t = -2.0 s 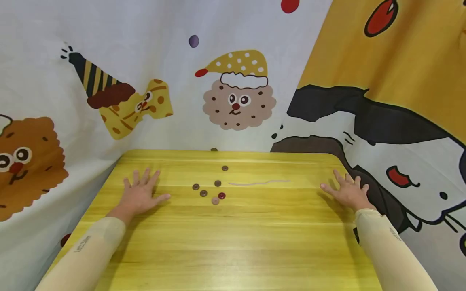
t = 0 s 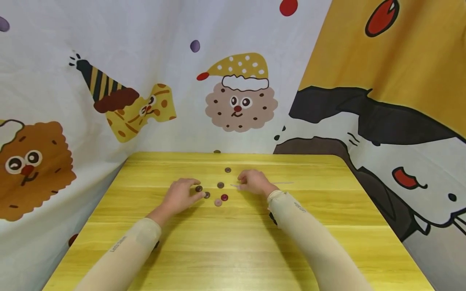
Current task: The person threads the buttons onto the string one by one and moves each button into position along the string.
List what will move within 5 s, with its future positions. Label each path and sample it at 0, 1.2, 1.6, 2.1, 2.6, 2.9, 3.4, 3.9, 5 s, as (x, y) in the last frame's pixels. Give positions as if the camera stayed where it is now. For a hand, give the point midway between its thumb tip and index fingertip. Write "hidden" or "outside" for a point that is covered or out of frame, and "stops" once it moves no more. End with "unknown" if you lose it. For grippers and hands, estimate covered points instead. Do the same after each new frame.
thin pale string: (262, 185) (265, 184) (276, 184) (280, 184) stops
red button: (224, 197) (224, 197) (224, 197) (224, 197) (224, 197) (225, 197) (225, 197) (225, 197) (230, 181)
left hand: (203, 189) (205, 191) (206, 191) (216, 195) (229, 198) (229, 198) (229, 199) (229, 200) (229, 181)
right hand: (239, 184) (238, 183) (245, 185) (249, 187) (249, 189) (248, 190) (248, 191) (249, 191) (249, 184)

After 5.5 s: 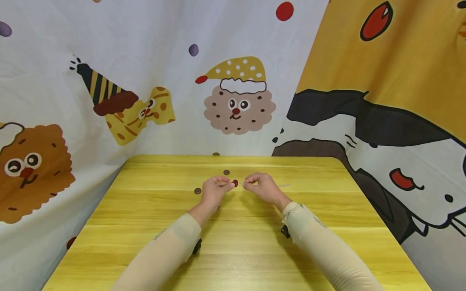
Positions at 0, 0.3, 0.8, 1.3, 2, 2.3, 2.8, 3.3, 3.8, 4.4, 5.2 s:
right hand: (245, 186) (242, 187) (242, 188) (241, 188) (241, 191) (241, 189) (240, 191) (239, 194) (237, 191) (236, 190) (239, 188)

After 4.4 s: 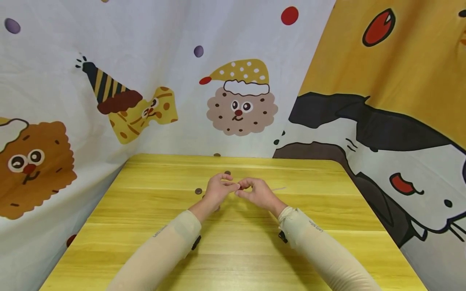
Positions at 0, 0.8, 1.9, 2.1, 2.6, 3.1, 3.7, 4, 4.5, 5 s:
thin pale string: (275, 189) (276, 189) (260, 192) (260, 192) (261, 191) (262, 193) (260, 193) (261, 193) stops
red button: (240, 188) (241, 187) (284, 193) (286, 193) stops
left hand: (237, 183) (240, 184) (238, 186) (237, 187) (236, 186) (238, 187) (239, 184) (240, 184) (222, 180) (219, 187)
right hand: (237, 191) (240, 189) (284, 194) (285, 194) (289, 194) (291, 194) (243, 186) (242, 190) stops

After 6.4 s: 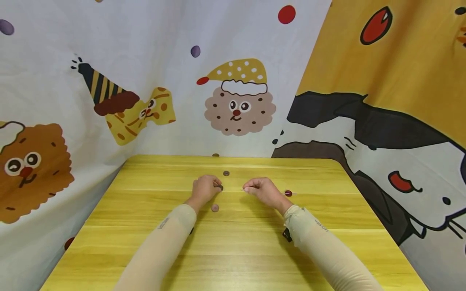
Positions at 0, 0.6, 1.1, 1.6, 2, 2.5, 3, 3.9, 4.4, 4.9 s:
dark brown button: (220, 188) (232, 181) (234, 180) (236, 181) (236, 180) (237, 179) stops
left hand: (222, 187) (230, 179) (232, 180) (235, 181) (235, 181) (235, 180) (236, 180) (237, 180) stops

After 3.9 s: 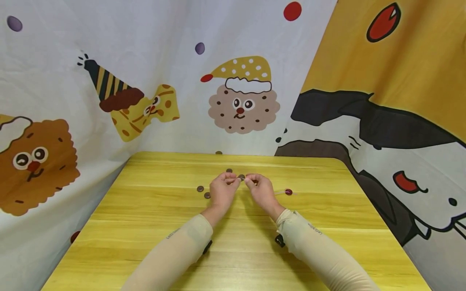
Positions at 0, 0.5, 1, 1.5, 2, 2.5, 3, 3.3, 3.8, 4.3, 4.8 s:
dark brown button: (242, 177) (243, 178) (243, 178) (244, 183) (245, 185) (245, 185) (247, 186) (247, 190) stops
right hand: (246, 180) (247, 180) (246, 180) (248, 178) (247, 183) (246, 185) (244, 188) (243, 193) (245, 193) (245, 194) (246, 197)

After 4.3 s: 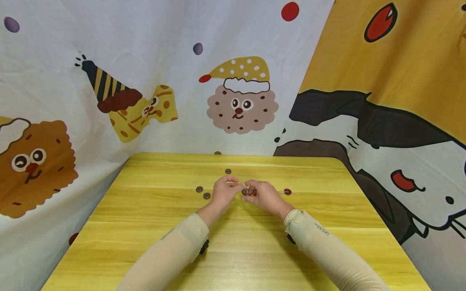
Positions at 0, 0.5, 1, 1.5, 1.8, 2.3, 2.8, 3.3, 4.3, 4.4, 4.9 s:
dark brown button: (245, 192) (246, 191) (258, 193) (281, 192) stops
left hand: (243, 184) (243, 184) (241, 184) (238, 184) (237, 184) (233, 182) (234, 183) (234, 182) (196, 186) (198, 188) (201, 189)
right hand: (244, 194) (245, 197) (257, 196) (280, 195) (284, 194) (286, 193) (285, 169) (236, 182) (241, 184) stops

